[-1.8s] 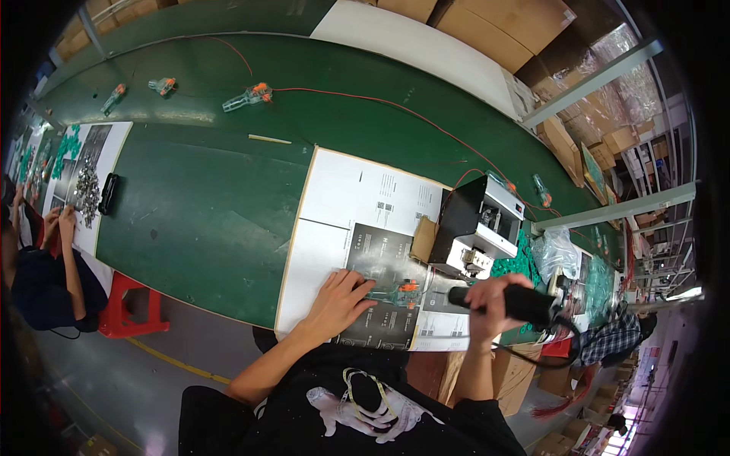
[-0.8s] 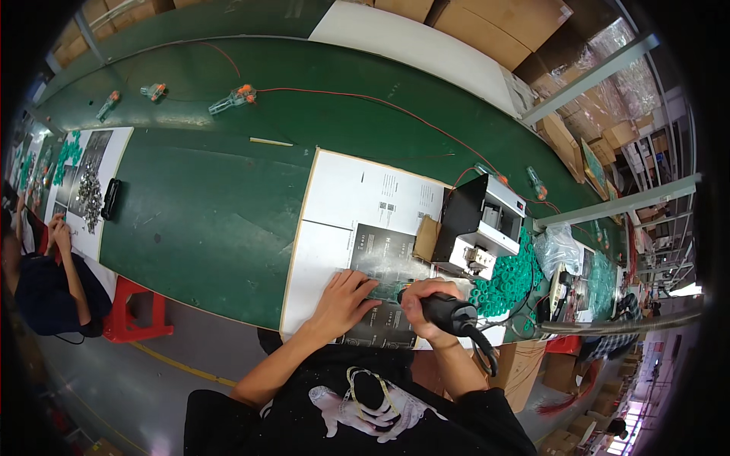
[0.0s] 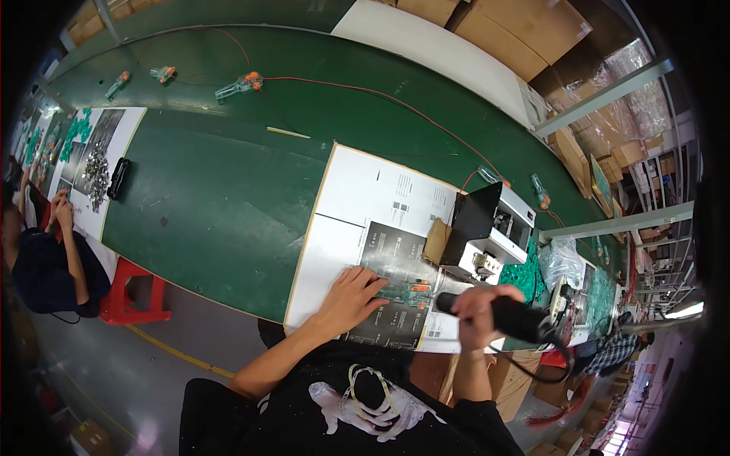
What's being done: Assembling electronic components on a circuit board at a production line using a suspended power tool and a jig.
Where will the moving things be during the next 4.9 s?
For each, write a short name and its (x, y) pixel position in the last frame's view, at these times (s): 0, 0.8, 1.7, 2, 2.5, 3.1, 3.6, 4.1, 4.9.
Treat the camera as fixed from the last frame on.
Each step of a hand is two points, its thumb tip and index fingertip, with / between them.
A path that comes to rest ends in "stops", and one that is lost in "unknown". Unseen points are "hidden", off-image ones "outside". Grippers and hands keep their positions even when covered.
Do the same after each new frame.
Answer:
black electric screwdriver: (500, 315) (429, 316) (541, 283) (531, 323) (529, 337) (477, 309) (453, 306) (535, 303) (476, 313)
clear teal and orange wired assembly: (407, 293) (382, 291) (350, 108) (244, 87) stops
clear teal and orange wired assembly: (494, 178) (494, 178) (494, 178) (487, 170) (445, 175) (392, 289) (392, 288) (399, 295) (403, 293)
left hand: (385, 302)/(384, 283) (381, 303)/(383, 283) (324, 123)/(321, 111) (448, 169)/(457, 163) (406, 179)/(413, 164) (368, 300)/(372, 280) (367, 299)/(367, 278) (371, 300)/(370, 279) (384, 302)/(387, 281)
right hand: (483, 298)/(504, 285) (392, 301)/(409, 292) (527, 265)/(542, 258) (514, 310)/(531, 295) (508, 329)/(528, 311) (450, 298)/(475, 279) (417, 296)/(437, 286) (519, 283)/(535, 275) (447, 300)/(474, 282)

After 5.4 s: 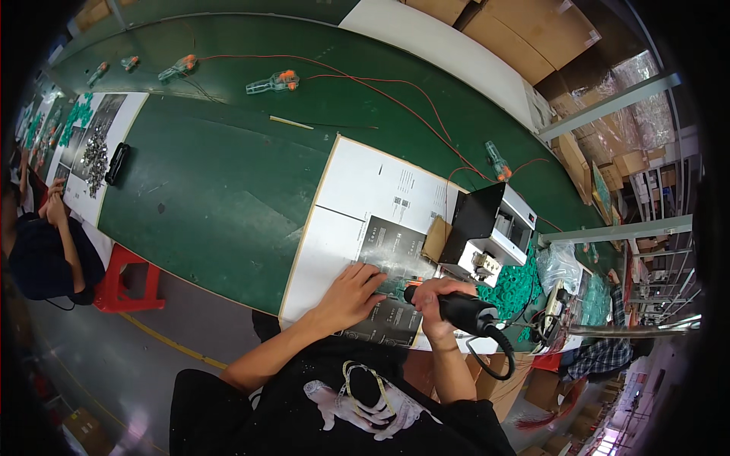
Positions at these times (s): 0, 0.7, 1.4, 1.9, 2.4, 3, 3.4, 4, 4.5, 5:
black electric screwdriver: (456, 308) (543, 291) (452, 312) (425, 315) (519, 307) (530, 322) (524, 342) (485, 317) (480, 317) (462, 313)
clear teal and orange wired assembly: (404, 290) (407, 291) (397, 287) (382, 290) (392, 236) (327, 86) stops
clear teal and orange wired assembly: (498, 162) (498, 162) (498, 162) (498, 162) (498, 162) (479, 142) (470, 152) (430, 297) (417, 294) (413, 289)
right hand: (420, 296)/(441, 287) (542, 270)/(555, 266) (417, 304)/(447, 283) (385, 300)/(405, 290) (496, 289)/(508, 280) (510, 307)/(528, 297) (504, 333)/(522, 319) (453, 307)/(478, 293) (445, 304)/(469, 289) (430, 303)/(451, 292)

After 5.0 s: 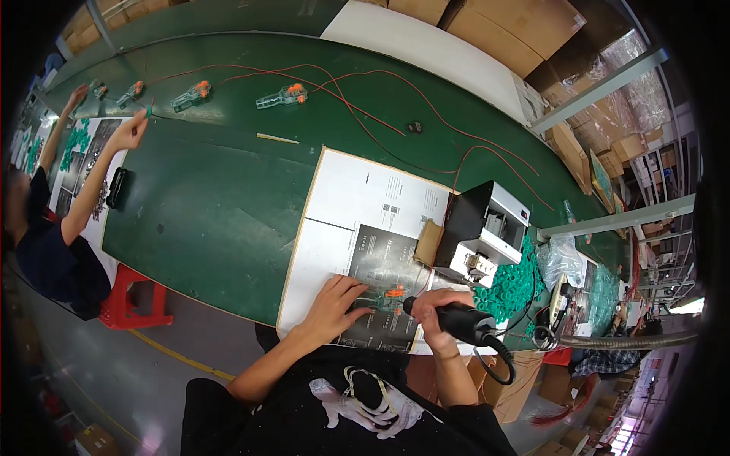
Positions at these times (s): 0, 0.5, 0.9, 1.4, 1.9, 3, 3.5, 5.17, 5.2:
black electric screwdriver: (454, 318) (448, 320) (535, 286) (463, 317) (445, 316) (456, 322) (442, 321) (515, 277) (520, 274)
clear teal and orange wired assembly: (386, 299) (384, 297) (396, 297) (398, 294) (392, 294) (394, 295) (391, 295) (421, 319) (424, 321)
left hand: (368, 311)/(368, 288) (365, 311)/(363, 290) (376, 309)/(375, 289) (383, 307)/(382, 287) (380, 308)/(379, 288) (379, 307)/(378, 286) (378, 308)/(381, 287) (381, 309)/(383, 282) (383, 308)/(385, 281)
right hand: (420, 309)/(441, 297) (417, 307)/(435, 301) (530, 266)/(542, 260) (442, 305)/(466, 288) (409, 304)/(429, 296) (431, 309)/(455, 291) (407, 311)/(433, 291) (416, 251)/(441, 209) (421, 254)/(449, 213)

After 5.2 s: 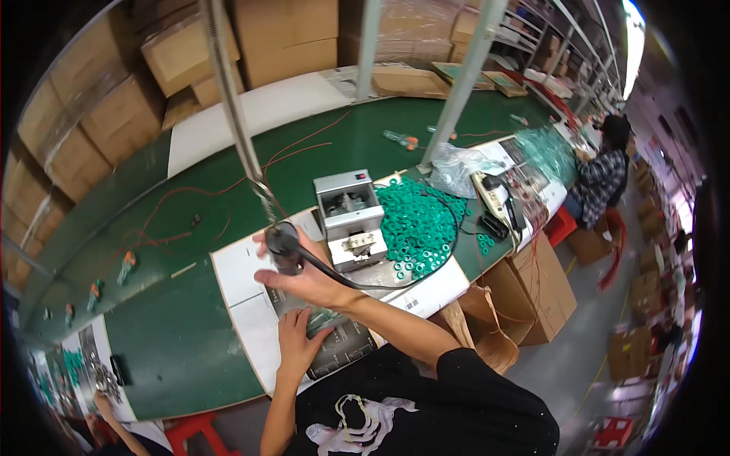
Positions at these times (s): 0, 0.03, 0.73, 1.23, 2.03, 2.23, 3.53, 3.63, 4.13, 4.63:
black electric screwdriver: (285, 249) (289, 244) (332, 228) stops
clear teal and orange wired assembly: (325, 318) (329, 318) (358, 318) (305, 329) (269, 328) (279, 322) (262, 325) (265, 324) (274, 321) (200, 227)
small green plastic ring: hidden hidden (451, 270) (414, 296) (300, 313) (308, 309) (254, 322) (257, 320) (273, 317) (198, 218)
left hand: (329, 330)/(313, 310) (331, 328)/(314, 309) (350, 331)/(328, 313) (317, 336)/(295, 322) (289, 330)/(279, 326) (291, 326)/(278, 326) (274, 334)/(264, 335) (277, 333)/(265, 334) (284, 332)/(267, 336) (196, 231)/(198, 241)
right hand: (265, 278)/(273, 238) (270, 278)/(279, 236) (426, 282)/(430, 269) (403, 300)/(407, 295) (310, 317)/(312, 311) (311, 316)/(314, 310) (297, 319)/(296, 311) (297, 319)/(296, 311) (298, 317)/(297, 312) (334, 305)/(333, 292)

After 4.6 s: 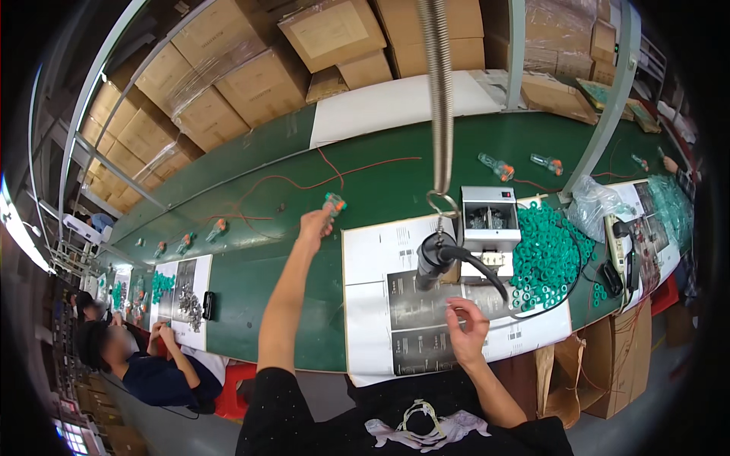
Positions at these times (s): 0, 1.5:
black electric screwdriver: (433, 259) (536, 290)
clear teal and orange wired assembly: (332, 206) (294, 197)
small green plastic ring: (331, 197) (303, 190)
left hand: (326, 208)/(325, 217) (466, 175)/(476, 161)
right hand: (442, 314)/(446, 301) (505, 295)/(522, 267)

